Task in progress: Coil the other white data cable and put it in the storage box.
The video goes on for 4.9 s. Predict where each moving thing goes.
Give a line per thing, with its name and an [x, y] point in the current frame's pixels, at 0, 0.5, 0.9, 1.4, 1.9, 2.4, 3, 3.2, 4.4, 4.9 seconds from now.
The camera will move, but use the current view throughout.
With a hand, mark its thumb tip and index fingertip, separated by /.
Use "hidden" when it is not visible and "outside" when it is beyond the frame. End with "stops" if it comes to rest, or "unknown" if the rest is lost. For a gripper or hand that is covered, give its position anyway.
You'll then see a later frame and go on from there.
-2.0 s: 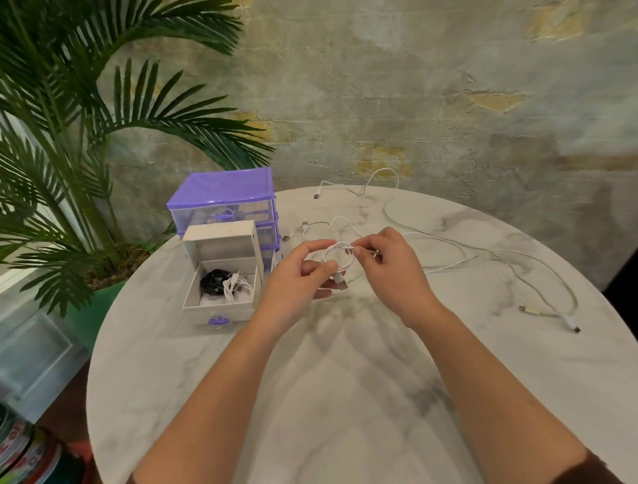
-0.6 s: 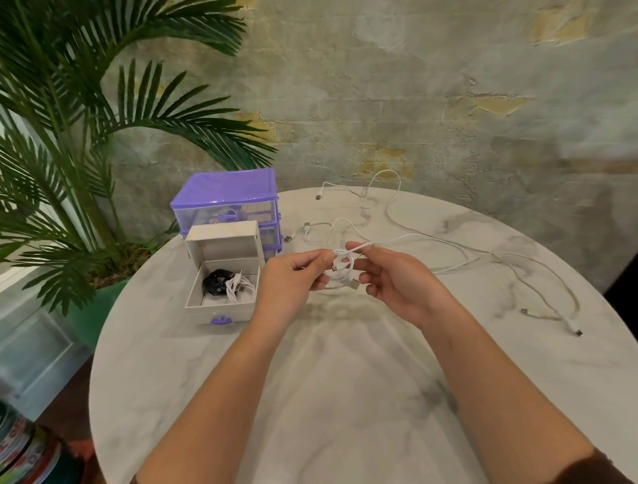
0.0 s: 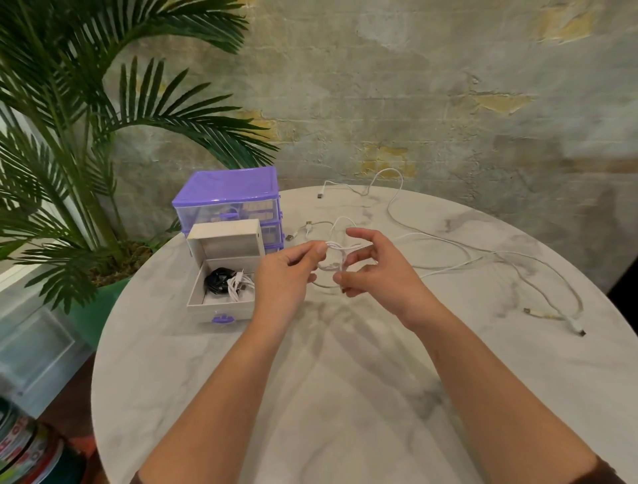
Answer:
white data cable: [333, 255] [318, 246] [330, 249] [327, 258] [332, 267] [338, 267] [334, 258] [330, 257] [337, 257] [337, 254]
left hand: [322, 242]/[324, 237] [299, 233]/[302, 230] [315, 241]/[323, 232] [317, 245]/[322, 242] [332, 244]/[340, 252] [331, 248]/[339, 247] [324, 243]/[327, 237] [320, 240]/[321, 236] [325, 247]/[330, 244] [322, 248]/[327, 243]
right hand: [335, 277]/[347, 231] [356, 294]/[345, 277] [342, 252]/[341, 264] [351, 253]/[341, 247] [356, 248]/[346, 238] [354, 256]/[346, 247] [338, 278]/[338, 252] [337, 290]/[333, 273] [337, 270]/[333, 267] [340, 256]/[331, 258]

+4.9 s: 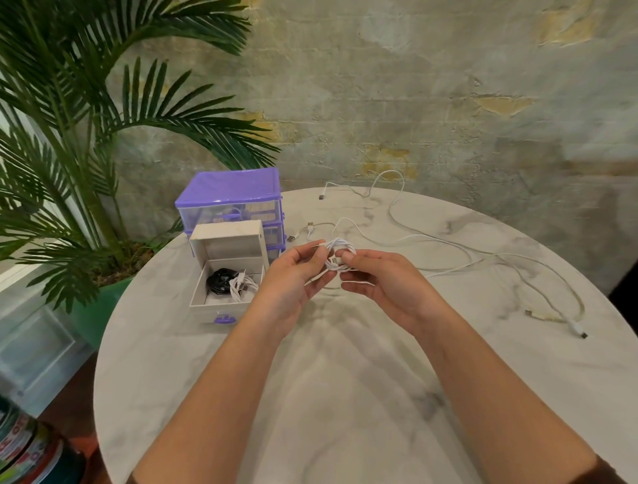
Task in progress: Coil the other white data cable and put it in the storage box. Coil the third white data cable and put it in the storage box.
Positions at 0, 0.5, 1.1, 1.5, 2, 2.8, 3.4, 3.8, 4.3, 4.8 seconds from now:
white data cable: [339, 255] [340, 252] [326, 247] [289, 256] [237, 268] [237, 286] stops
white data cable: [432, 237] [432, 237] [432, 237] [432, 237] [432, 237] [432, 237] [432, 237] [430, 238] [367, 246] [395, 246]
left hand: [325, 249]/[329, 244] [324, 247]/[326, 235] [314, 238]/[316, 239] [278, 248]/[276, 246] [207, 268]/[214, 264] [198, 280]/[195, 264] [317, 266]/[319, 266] [355, 287]/[357, 281] [378, 281]/[371, 279] [303, 223]/[317, 216]
right hand: [343, 257]/[333, 259] [335, 261]/[334, 262] [331, 252]/[332, 239] [295, 261]/[298, 257] [244, 257]/[248, 261] [256, 273]/[265, 288] [368, 266]/[362, 260] [383, 273]/[385, 276] [369, 227]/[363, 234] [429, 238]/[420, 243]

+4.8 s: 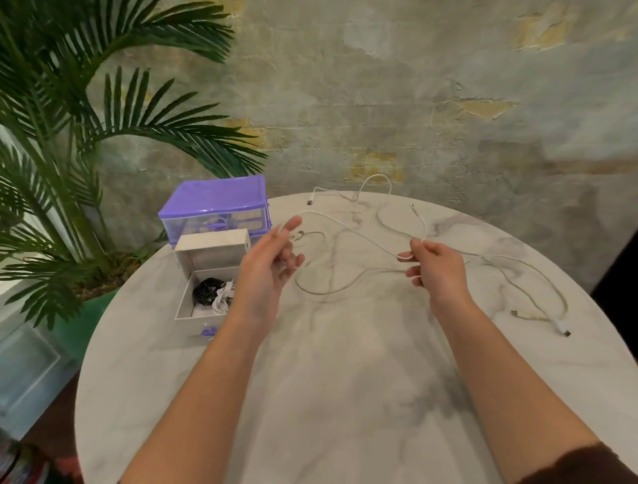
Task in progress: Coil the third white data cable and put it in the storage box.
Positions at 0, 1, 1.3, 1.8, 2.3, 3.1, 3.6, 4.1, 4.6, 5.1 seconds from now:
white data cable: [384, 250] [371, 213] [361, 257] [343, 243] [372, 231] [323, 278] [324, 258] [325, 248] [302, 267] [318, 267]
left hand: [288, 231]/[303, 224] [328, 266]/[338, 267] [300, 247]/[300, 229] [312, 249]/[309, 248] [309, 247]/[315, 260] [265, 235]/[285, 237] [307, 249]/[331, 261] [300, 240]/[323, 249] [279, 228]/[293, 214] [312, 253]/[333, 266]
right hand: [416, 241]/[407, 247] [416, 202]/[399, 206] [405, 250]/[401, 261] [341, 257]/[340, 238] [406, 223]/[391, 230] [324, 282]/[325, 286] [336, 252]/[327, 256] [338, 251]/[326, 253] [309, 281]/[314, 297] [341, 257]/[333, 271]

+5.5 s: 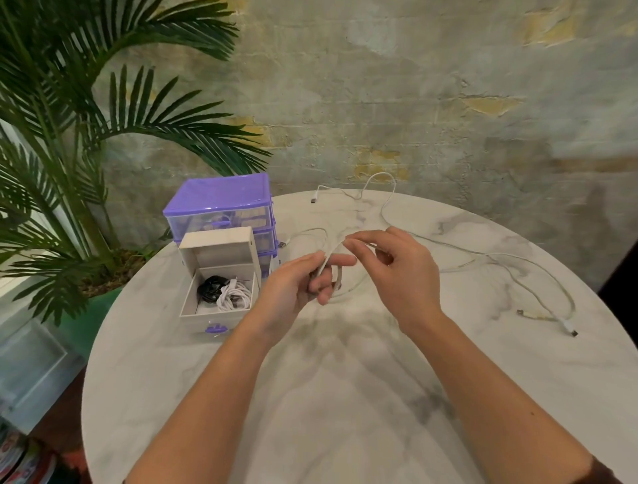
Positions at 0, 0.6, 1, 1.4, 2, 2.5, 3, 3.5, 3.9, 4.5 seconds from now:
white data cable: [330, 263] [290, 245] [282, 247] [315, 266] [326, 262] [313, 260] [310, 253] [308, 254] [306, 248] [313, 263]
left hand: [321, 252]/[353, 263] [271, 235]/[278, 227] [260, 220]/[279, 209] [314, 245]/[335, 247] [313, 244]/[319, 268] [298, 244]/[305, 261] [291, 238]/[302, 254] [288, 238]/[299, 252] [281, 236]/[292, 253] [295, 242]/[315, 251]
right hand: [352, 239]/[349, 241] [362, 241]/[349, 257] [315, 281]/[318, 302] [343, 264]/[335, 283] [360, 253]/[348, 239] [382, 243]/[374, 238] [377, 248]/[364, 241] [358, 275]/[357, 268] [365, 251]/[365, 251] [340, 285]/[351, 235]

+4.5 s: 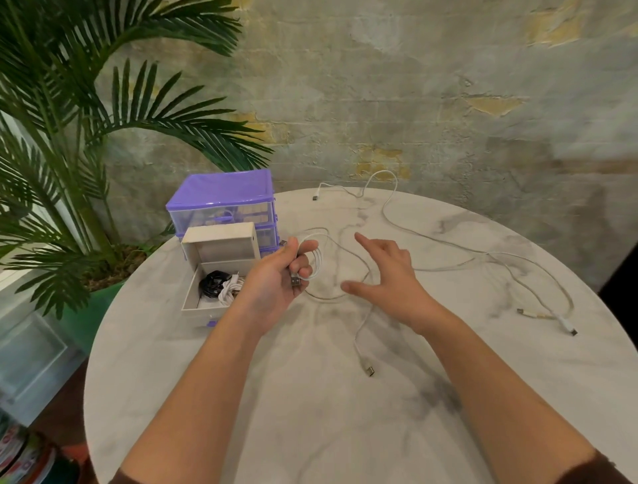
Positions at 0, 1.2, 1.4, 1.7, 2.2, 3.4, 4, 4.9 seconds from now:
white data cable: [315, 258] [331, 263] [336, 265] [340, 268] [331, 263] [343, 258] [308, 236] [323, 245]
left hand: [297, 237]/[317, 247] [316, 244]/[329, 263] [321, 256]/[341, 258] [333, 273]/[346, 267] [328, 251]/[334, 260] [334, 256]/[340, 253] [291, 234]/[301, 233] [307, 244]/[314, 245]
right hand: [341, 281]/[353, 232] [335, 261]/[333, 263] [344, 260]/[344, 265] [347, 262]/[346, 273] [337, 261]/[337, 269] [352, 251]/[350, 259] [359, 286]/[355, 273] [369, 258]/[360, 252]

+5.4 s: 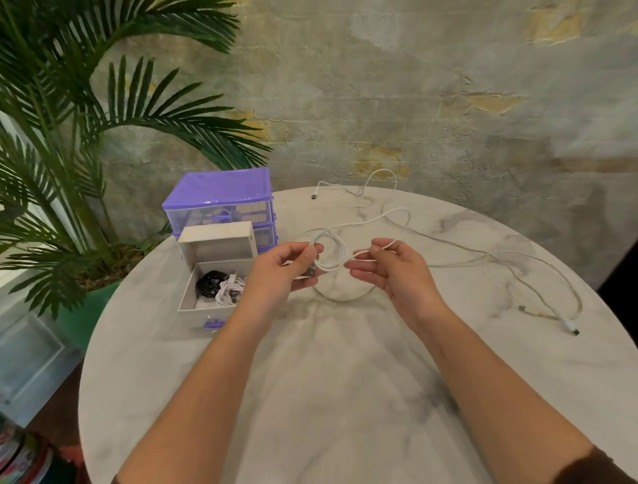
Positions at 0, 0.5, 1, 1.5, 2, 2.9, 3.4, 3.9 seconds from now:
white data cable: [329, 248] [343, 254] [345, 260] [344, 261] [291, 224] [300, 230] [326, 241] [334, 243]
left hand: [313, 250]/[321, 248] [327, 254]/[337, 251] [330, 257]/[338, 255] [329, 256]/[332, 251] [272, 227]/[279, 224] [280, 229]/[288, 228] [308, 235]/[312, 231] [319, 246]/[324, 239]
right hand: [373, 249]/[372, 244] [376, 249]/[374, 239] [374, 234]/[365, 232] [339, 276]/[345, 237] [375, 286]/[358, 259] [346, 270]/[359, 286] [340, 259]/[336, 258] [357, 241]/[346, 243]

